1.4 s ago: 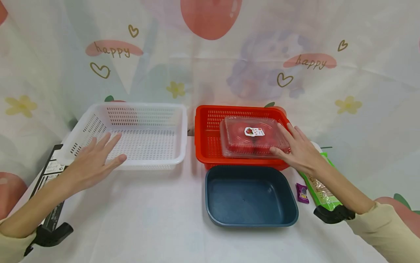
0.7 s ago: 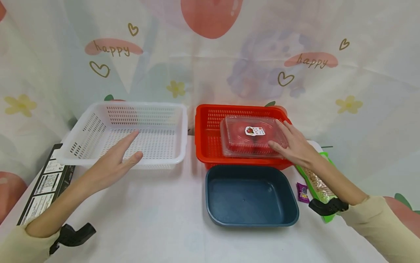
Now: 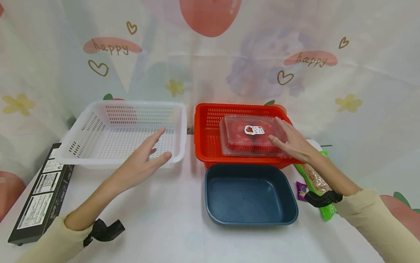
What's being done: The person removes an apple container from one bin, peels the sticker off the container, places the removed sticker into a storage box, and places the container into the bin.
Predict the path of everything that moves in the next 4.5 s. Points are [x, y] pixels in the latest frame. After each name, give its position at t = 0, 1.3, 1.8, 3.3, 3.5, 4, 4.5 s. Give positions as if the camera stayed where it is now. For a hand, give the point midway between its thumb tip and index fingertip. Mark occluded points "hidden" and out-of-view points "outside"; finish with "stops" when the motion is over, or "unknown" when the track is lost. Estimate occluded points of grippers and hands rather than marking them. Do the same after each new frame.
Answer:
left hand: [176, 140] [215, 143] [217, 145] stops
right hand: [279, 129] [275, 130] [276, 134] [278, 132] [281, 130] [288, 127] [289, 126]

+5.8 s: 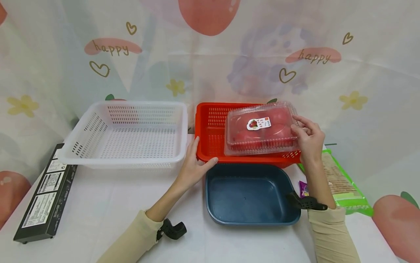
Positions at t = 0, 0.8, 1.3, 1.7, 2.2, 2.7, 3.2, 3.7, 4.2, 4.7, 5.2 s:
clear plastic container of apples: [261, 129] [262, 124] [259, 122] [255, 123] [241, 128] [232, 133] [218, 137] [207, 149] [180, 169] [149, 191] [131, 211]
white fruit label sticker: [259, 123] [261, 118] [260, 116] [256, 116] [242, 120] [231, 125] [220, 128] [210, 140] [177, 161] [145, 181] [126, 204]
left hand: [217, 146] [216, 147] [216, 145] [217, 140] [201, 126] [197, 124] [188, 126] [177, 138] [153, 163] [122, 181] [109, 203]
right hand: [300, 119] [304, 117] [301, 116] [299, 116] [288, 118] [279, 122] [264, 130] [253, 145] [228, 165] [197, 185] [174, 205]

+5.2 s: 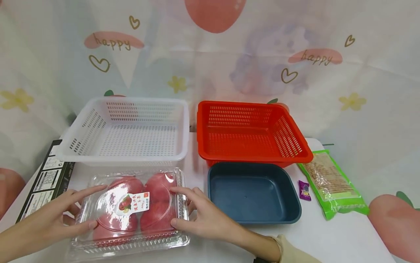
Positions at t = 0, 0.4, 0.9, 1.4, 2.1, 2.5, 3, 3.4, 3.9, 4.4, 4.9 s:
white fruit label sticker: [133, 203] [135, 203] [135, 203] [128, 205] [128, 205] [127, 208] [125, 211] [128, 210] [129, 210] [131, 208] [132, 207]
left hand: [110, 202] [116, 203] [113, 185] [117, 170] [123, 174] stops
right hand: [179, 204] [179, 204] [177, 204] [168, 199] [123, 211] [126, 215] [130, 210] [133, 207] [131, 207] stops

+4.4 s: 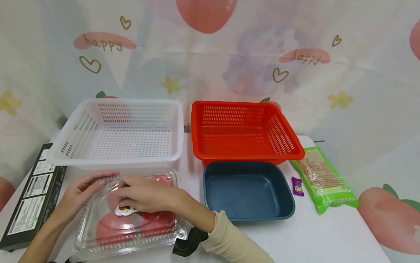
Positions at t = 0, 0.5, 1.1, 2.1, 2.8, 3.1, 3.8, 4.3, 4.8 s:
white fruit label sticker: [127, 210] [128, 208] [128, 201] [148, 226] [192, 210] [218, 189] [232, 189] [232, 193] [235, 193]
right hand: [128, 205] [127, 206] [125, 199] [143, 227] [195, 206] [220, 189] [238, 189] [238, 192] [241, 192]

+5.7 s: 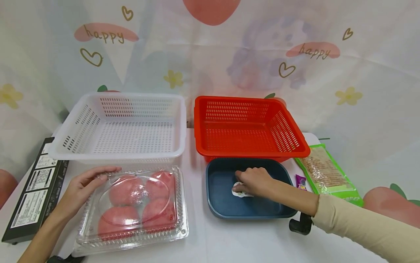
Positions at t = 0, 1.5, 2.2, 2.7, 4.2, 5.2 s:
left hand: [119, 172] [119, 173] [119, 173] [120, 173] [104, 185] [110, 196]
right hand: [244, 186] [252, 190] [259, 190] [256, 188] [177, 189] [178, 189]

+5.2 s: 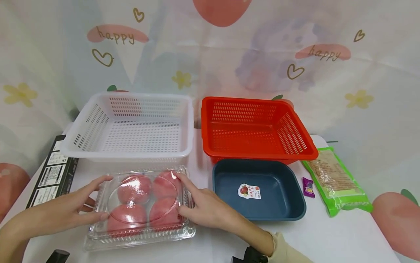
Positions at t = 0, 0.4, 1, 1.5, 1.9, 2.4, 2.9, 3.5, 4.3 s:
clear plastic container of apples: [141, 205] [141, 205] [143, 206] [148, 188] [157, 182] [159, 179] [160, 183] [158, 182] [145, 139]
left hand: [119, 194] [116, 196] [116, 198] [114, 172] [113, 169] [114, 171] [116, 170] [114, 169] [105, 128]
right hand: [186, 189] [185, 189] [185, 191] [202, 170] [214, 164] [215, 163] [214, 160] [213, 160] [202, 124]

